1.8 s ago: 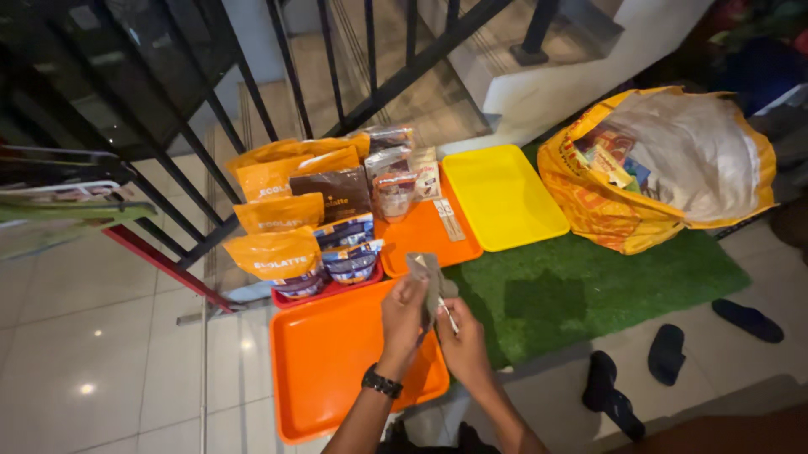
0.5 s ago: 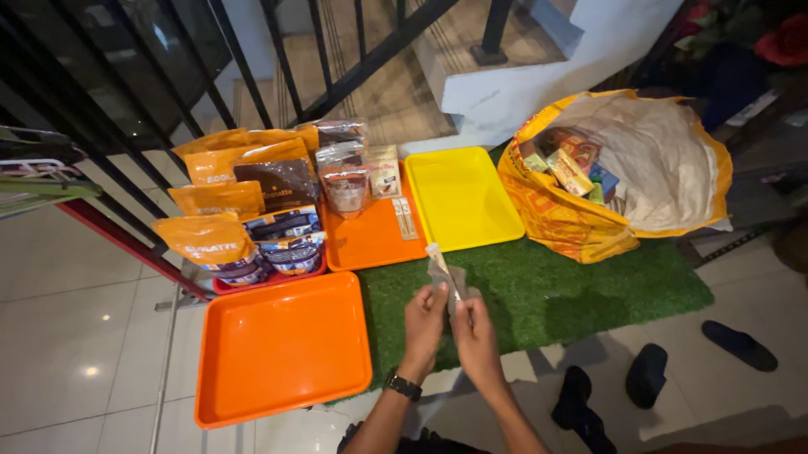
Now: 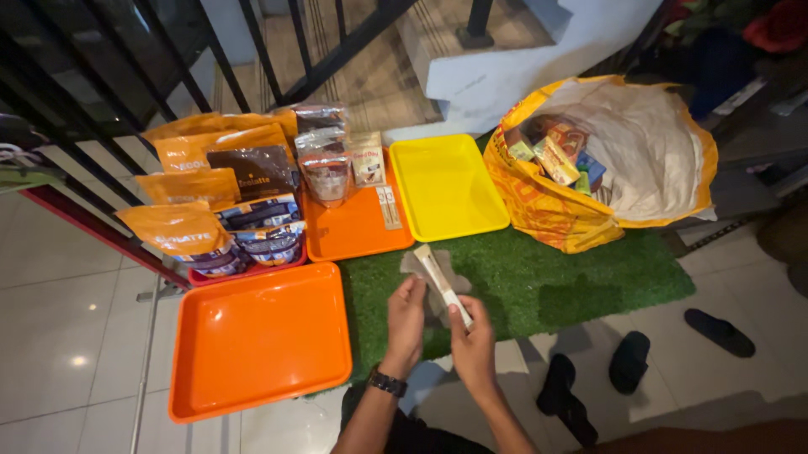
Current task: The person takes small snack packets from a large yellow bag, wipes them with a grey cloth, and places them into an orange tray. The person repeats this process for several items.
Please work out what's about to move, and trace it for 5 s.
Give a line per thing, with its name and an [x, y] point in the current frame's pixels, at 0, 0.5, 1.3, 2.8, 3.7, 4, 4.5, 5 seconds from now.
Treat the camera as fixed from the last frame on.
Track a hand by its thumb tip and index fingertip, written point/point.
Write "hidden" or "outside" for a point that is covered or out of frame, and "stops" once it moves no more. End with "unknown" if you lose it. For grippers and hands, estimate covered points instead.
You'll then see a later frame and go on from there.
grey cloth: [433, 280] [430, 279] [444, 294] [408, 296] stops
white and tan stick sachet: [443, 286] [452, 303] [473, 270] [424, 280] [385, 240] [397, 222] [378, 208] [368, 206]
left hand: [423, 280]/[433, 277] [420, 262]/[425, 263] [424, 278]/[441, 276] [424, 280]/[422, 279] [383, 248]/[385, 243] [394, 228]/[389, 225] [378, 213]/[371, 207] [369, 219]/[362, 214]
right hand: [453, 307]/[452, 301] [455, 315]/[457, 307] [480, 285]/[472, 279] [427, 311]/[430, 297] [409, 249]/[406, 246] [400, 220]/[392, 219] [384, 202]/[382, 203] [372, 190]/[371, 187]

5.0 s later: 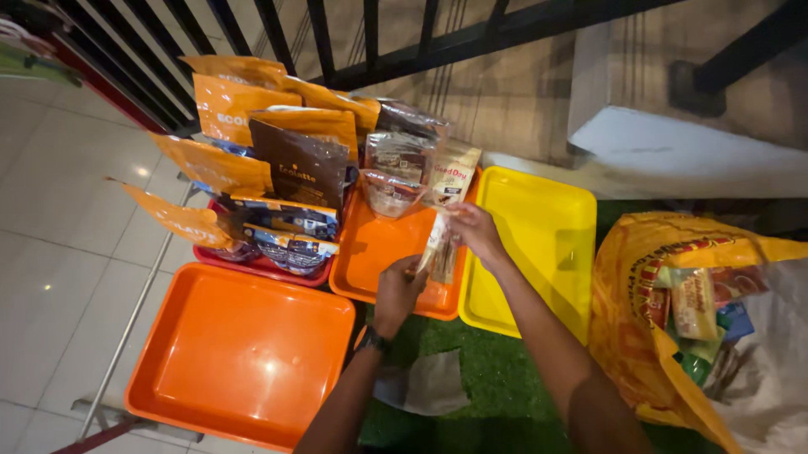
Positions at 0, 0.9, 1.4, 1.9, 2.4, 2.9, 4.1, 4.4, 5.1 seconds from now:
white and tan stick sachet: [433, 243] [422, 227] [429, 229] stops
left hand: [427, 268]/[422, 255] [419, 243]/[425, 224] [425, 245]/[430, 225] [426, 245]/[431, 226] [429, 245]/[433, 226] stops
right hand: [448, 221]/[449, 213] [441, 263]/[442, 234] [439, 263]/[441, 235] stops

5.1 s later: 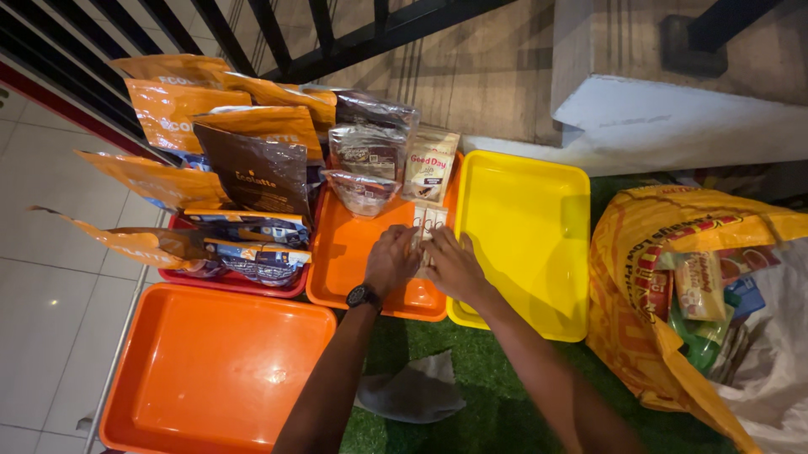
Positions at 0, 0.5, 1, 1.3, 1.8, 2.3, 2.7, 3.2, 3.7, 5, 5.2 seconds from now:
left hand: [418, 250]/[418, 227] [377, 296]/[377, 279] [565, 341]/[578, 331] outside outside [733, 340]/[735, 331] [715, 338]/[704, 338] [717, 337]/[706, 333] [718, 337]/[718, 324] outside outside
right hand: [426, 270]/[424, 245] [483, 348]/[483, 320] outside outside outside [739, 368]/[748, 367] [748, 373]/[754, 376] [750, 399]/[745, 371] [739, 397]/[742, 370] outside outside

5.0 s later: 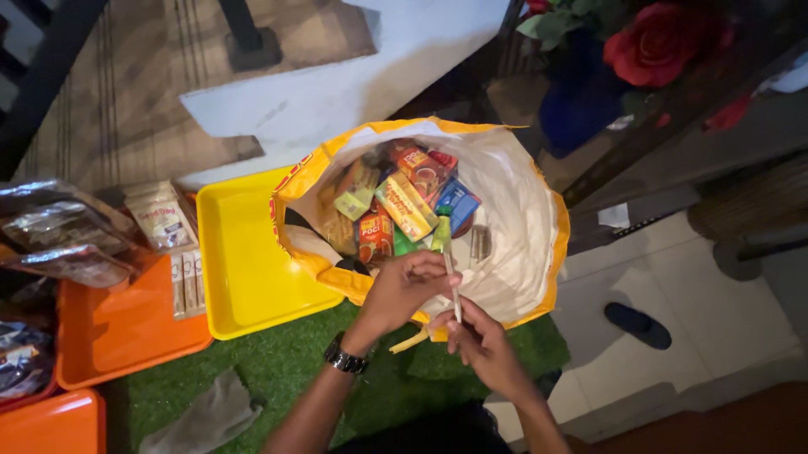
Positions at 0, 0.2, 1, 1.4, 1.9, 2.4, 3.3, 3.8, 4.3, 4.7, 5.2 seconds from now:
grey cloth: [206, 420] [206, 420] [206, 420] [206, 420] [206, 420] [206, 420] [189, 437] [196, 429] [246, 394] [294, 359] [279, 350]
white and tan stick sachet: [452, 284] [444, 284] [419, 263] [437, 261] [450, 300] [288, 333] outside outside [150, 399] [196, 370] [196, 348]
left hand: [452, 283]/[453, 273] [441, 276]/[441, 271] [420, 258]/[410, 251] [406, 255]/[389, 239] [453, 311]/[447, 294] [295, 344]/[292, 329] outside outside [149, 415]/[161, 395] [195, 381]/[204, 361] [190, 368]/[201, 344]
right hand: [451, 324]/[441, 295] [447, 322]/[437, 293] [442, 298]/[437, 282] [480, 283]/[467, 277] [462, 295]/[459, 283] [390, 333]/[381, 326] [209, 436]/[194, 402] [216, 429]/[205, 401] [240, 385]/[243, 369] [284, 351]/[289, 340] [285, 320]/[289, 312]

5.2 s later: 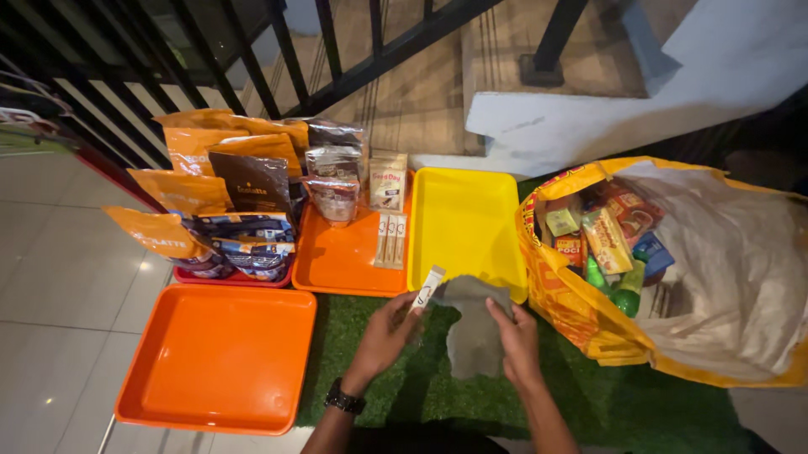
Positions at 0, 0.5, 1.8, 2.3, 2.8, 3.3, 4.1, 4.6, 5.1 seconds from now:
grey cloth: [473, 325] [454, 304] [464, 276] [474, 286] [477, 284] [469, 288] [472, 286] [490, 271] [447, 278]
white and tan stick sachet: [423, 296] [437, 301] hidden [454, 303] [459, 303] [457, 298] [457, 297] [439, 279] [434, 304]
left hand: [419, 311]/[423, 296] [437, 305]/[441, 293] [441, 304]/[450, 285] [447, 310]/[455, 292] [450, 314]/[459, 297] [447, 314]/[454, 295] [447, 313]/[455, 295] [423, 297]/[425, 281] [439, 309]/[436, 285]
right hand: [489, 302]/[486, 297] [469, 305]/[448, 298] [457, 281]/[467, 263] [473, 277]/[485, 260] [483, 262]/[489, 254] [483, 273]/[477, 266] [484, 267]/[479, 265] [521, 276]/[508, 262] [445, 294]/[456, 264]

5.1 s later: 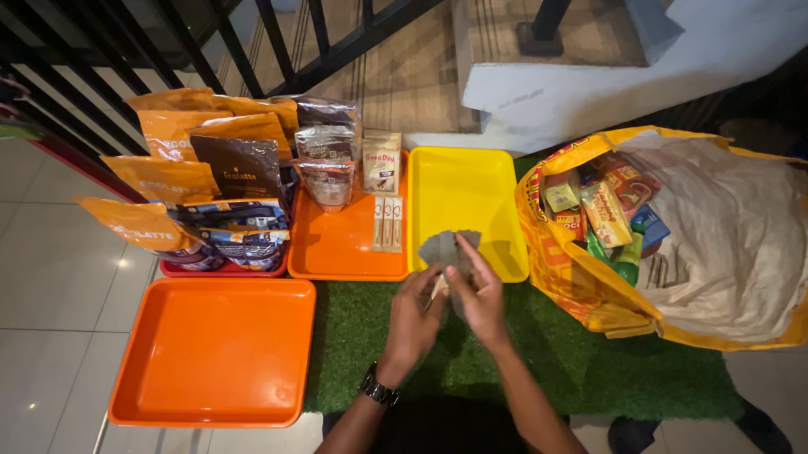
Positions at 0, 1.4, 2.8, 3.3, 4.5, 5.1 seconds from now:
grey cloth: [451, 259] [469, 266] [457, 299] [439, 322] [432, 296] [429, 311]
white and tan stick sachet: [441, 285] [457, 293] [450, 277] [433, 275] [409, 262] [405, 259]
left hand: [446, 291]/[441, 266] [457, 299]/[460, 273] [445, 298]/[442, 276] [436, 286]/[436, 273] [409, 270]/[427, 265] [406, 264]/[421, 261]
right hand: [450, 274]/[460, 243] [471, 256]/[467, 246] [488, 293]/[466, 272] [440, 311]/[438, 284] [426, 290]/[421, 291] [424, 293]/[417, 289]

